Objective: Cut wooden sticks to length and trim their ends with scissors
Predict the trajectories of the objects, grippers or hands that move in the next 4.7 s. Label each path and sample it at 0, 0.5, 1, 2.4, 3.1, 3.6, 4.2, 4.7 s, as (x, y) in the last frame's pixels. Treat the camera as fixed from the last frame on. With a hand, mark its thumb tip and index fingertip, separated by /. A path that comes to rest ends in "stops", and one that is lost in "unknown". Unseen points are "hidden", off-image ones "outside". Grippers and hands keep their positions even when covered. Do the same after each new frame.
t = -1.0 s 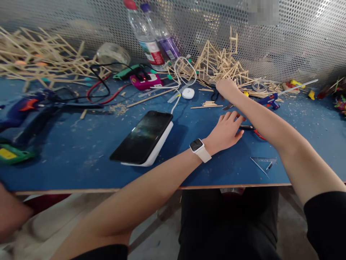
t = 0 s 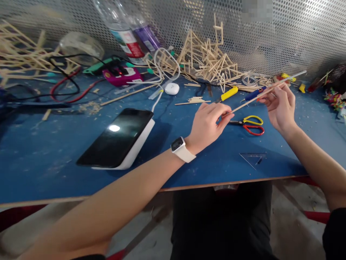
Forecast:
long thin wooden stick: (256, 97) (258, 105) (258, 107) (240, 143) (238, 143) (237, 145) (239, 147) (241, 147)
left hand: (232, 113)/(230, 116) (231, 113)/(229, 116) (232, 114)/(228, 119) (232, 111)/(231, 124) (227, 139)/(229, 144) (229, 139)/(228, 144) (228, 147)/(229, 152) (229, 147)/(230, 152)
right hand: (276, 84)/(271, 91) (280, 94)/(266, 93) (272, 92)/(264, 93) (232, 149)/(237, 151) (235, 144)/(232, 145) (235, 146)/(233, 149) stops

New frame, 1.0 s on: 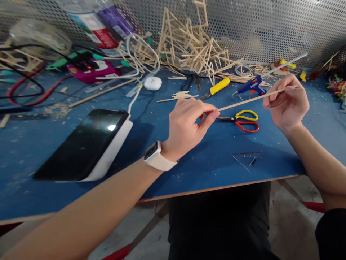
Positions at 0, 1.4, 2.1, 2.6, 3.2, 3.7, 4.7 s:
long thin wooden stick: (250, 100) (233, 142) (230, 142) (228, 145) (231, 147) (233, 147) (234, 146)
left hand: (218, 111)/(215, 116) (220, 106)/(221, 121) (218, 138)/(220, 144) (219, 139)/(218, 145) (219, 147)/(220, 153) stops
right hand: (266, 82)/(258, 84) (224, 149)/(230, 151) (227, 143)/(223, 145) (227, 146)/(225, 149) (227, 147)/(226, 151) (228, 146)/(226, 150) (230, 145)/(228, 148)

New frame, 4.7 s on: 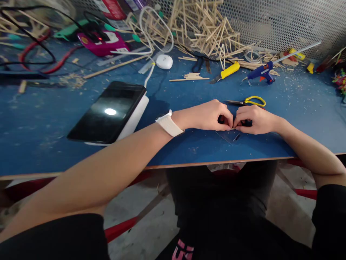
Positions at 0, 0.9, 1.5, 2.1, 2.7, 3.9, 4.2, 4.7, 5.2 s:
yellow utility knife: (227, 72) (227, 72) (227, 72) (225, 73) (237, 65) (242, 100) stops
right hand: (238, 127)/(235, 130) (241, 127)/(238, 132) (240, 127)/(237, 132) (235, 85)/(226, 84) (231, 65)/(223, 65) (234, 115)/(242, 115) (234, 112)/(243, 114) (232, 113)/(242, 115) (235, 109)/(241, 114)

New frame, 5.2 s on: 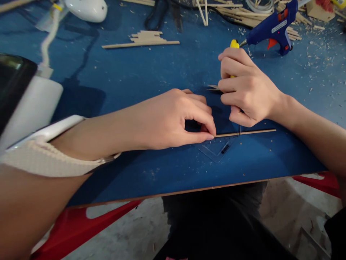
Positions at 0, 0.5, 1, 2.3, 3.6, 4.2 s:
yellow utility knife: (237, 87) (236, 87) (236, 88) (234, 89) (241, 80) (271, 146)
left hand: (215, 130)/(218, 144) (216, 129)/(217, 144) (215, 129)/(211, 142) (225, 133)/(233, 141) stops
right hand: (227, 102)/(238, 108) (226, 103)/(234, 107) (225, 104)/(234, 107) (224, 106)/(232, 108) (228, 96)/(236, 102) (246, 142)/(235, 141)

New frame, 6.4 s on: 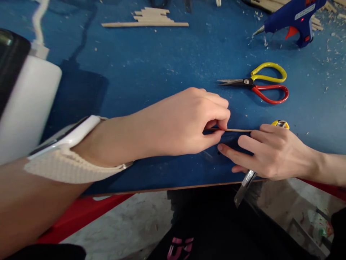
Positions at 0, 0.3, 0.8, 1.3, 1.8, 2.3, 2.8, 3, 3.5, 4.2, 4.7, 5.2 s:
yellow utility knife: (261, 159) (276, 150) (278, 152) (279, 140) (280, 141) (280, 142) (280, 141) (280, 142) (280, 141) (285, 138) stops
clear triangle ruler: (216, 149) (238, 144) (242, 145) (245, 140) stops
left hand: (219, 125)/(213, 136) (220, 126)/(213, 137) (217, 127)/(210, 138) (219, 125)/(213, 136) (219, 124)/(220, 136) stops
right hand: (232, 164)/(225, 148) (249, 147)/(267, 149) (249, 153)/(257, 149) (254, 148)/(251, 133) (255, 145)/(249, 135) (255, 144)/(247, 136) (256, 144)/(247, 135) (256, 144)/(248, 136) (256, 144)/(246, 135) (263, 130)/(258, 131) stops

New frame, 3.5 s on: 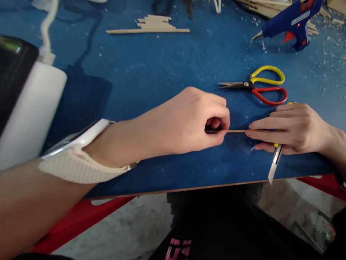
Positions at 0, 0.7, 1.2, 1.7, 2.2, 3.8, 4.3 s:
right hand: (256, 144)/(246, 136) (263, 131)/(258, 132) (263, 128)/(261, 133) (262, 129)/(261, 133) (262, 129)/(261, 133) (266, 132)/(258, 135) (267, 129)/(261, 133)

